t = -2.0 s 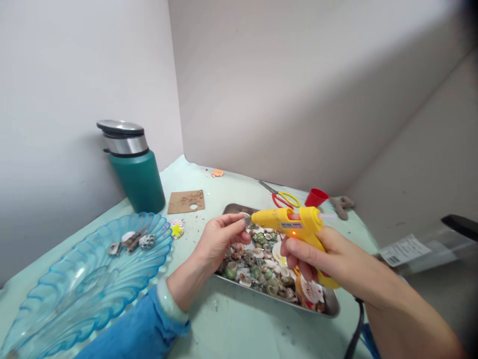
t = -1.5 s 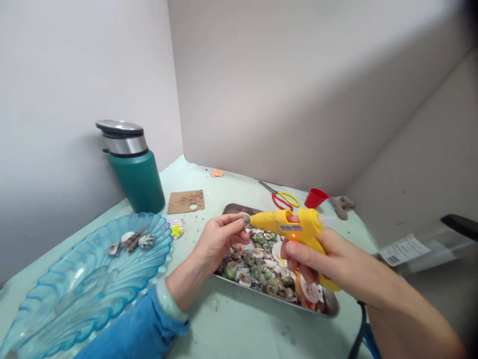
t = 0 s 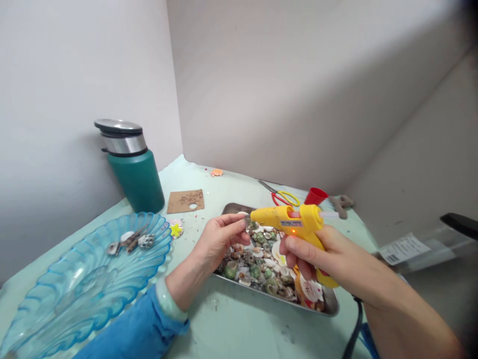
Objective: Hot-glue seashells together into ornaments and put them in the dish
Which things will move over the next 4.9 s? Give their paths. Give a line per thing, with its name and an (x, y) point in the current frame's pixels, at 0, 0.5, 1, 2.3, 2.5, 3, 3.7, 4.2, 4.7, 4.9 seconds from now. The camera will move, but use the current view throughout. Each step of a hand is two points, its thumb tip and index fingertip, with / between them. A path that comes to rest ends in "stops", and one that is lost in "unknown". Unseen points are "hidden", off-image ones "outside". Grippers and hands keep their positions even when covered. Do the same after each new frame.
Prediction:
yellow hot glue gun: (301, 223) (303, 221) (299, 224) (299, 224) (298, 226) (297, 227) (277, 235) (258, 257) stops
small green speckled seashell ornament: (246, 219) (247, 219) (246, 218) (245, 218) (244, 217) (245, 217) (245, 217) (254, 226) stops
right hand: (281, 238)/(293, 262) (282, 235)/(292, 260) (281, 238)/(294, 263) (279, 240)/(291, 262) (280, 243)/(294, 267) (281, 245)/(293, 267) (269, 239)/(285, 248) (266, 239)/(272, 232) (265, 237)/(258, 228) (265, 237)/(257, 227)

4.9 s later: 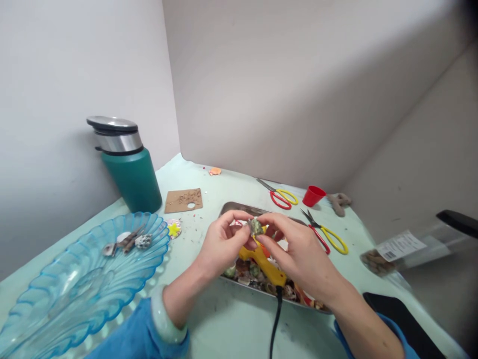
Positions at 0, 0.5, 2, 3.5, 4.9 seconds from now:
left hand: (256, 226)/(253, 221) (250, 227)/(244, 227) (257, 233)/(261, 216) (254, 224)/(256, 219) (254, 237)/(258, 228)

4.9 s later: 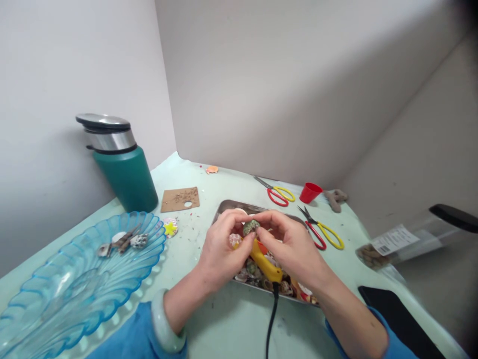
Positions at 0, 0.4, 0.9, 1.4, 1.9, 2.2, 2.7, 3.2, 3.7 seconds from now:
left hand: (250, 234)/(254, 225) (248, 235)/(252, 227) (247, 236)/(249, 226) (248, 228)/(244, 221) (258, 230)/(255, 223) (257, 227)/(256, 222) (262, 237)/(255, 221) (256, 234)/(254, 221) (256, 234)/(255, 220)
right hand: (259, 229)/(249, 221) (260, 233)/(248, 222) (260, 234)/(244, 220) (258, 231)/(245, 217) (263, 222)/(256, 227) (262, 223)/(255, 230) stops

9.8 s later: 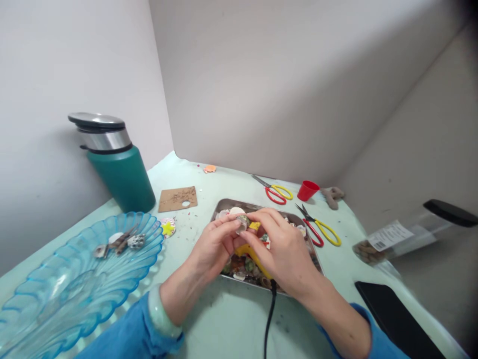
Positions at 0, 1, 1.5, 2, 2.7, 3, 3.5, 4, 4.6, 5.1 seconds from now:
left hand: (244, 222)/(249, 216) (247, 222)/(249, 218) (244, 222)/(243, 221) (243, 221)/(241, 222) (245, 224)/(241, 224) (249, 222)/(244, 221) (250, 228)/(246, 223) (250, 227)/(245, 223) (244, 218)/(242, 220) (239, 219)/(239, 223)
right hand: (248, 232)/(245, 220) (248, 232)/(246, 220) (249, 231)/(246, 217) (247, 233)/(249, 220) (247, 233)/(247, 220) (247, 233)/(244, 220) (256, 227)/(247, 221) (255, 228)/(247, 221) (248, 230)/(246, 219) (254, 225)/(251, 219)

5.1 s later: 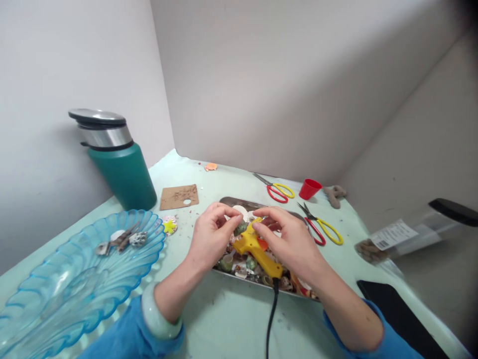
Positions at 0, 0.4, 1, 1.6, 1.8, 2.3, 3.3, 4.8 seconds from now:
small green speckled seashell ornament: (240, 227) (250, 236) (254, 234) (250, 239) (249, 238) (238, 231) (248, 219) (256, 236)
left hand: (241, 217)/(241, 221) (251, 225)/(253, 230) (253, 227)/(255, 223) (250, 226)/(251, 231) (248, 225)/(250, 230) (243, 215)/(242, 211) (257, 227)/(250, 215) (254, 228)/(259, 227)
right hand: (257, 223)/(254, 217) (257, 226)/(251, 225) (264, 220)/(261, 228) (262, 221)/(253, 217) (262, 222)/(253, 224) (271, 215)/(268, 220) (265, 217)/(262, 224) (263, 224)/(262, 231)

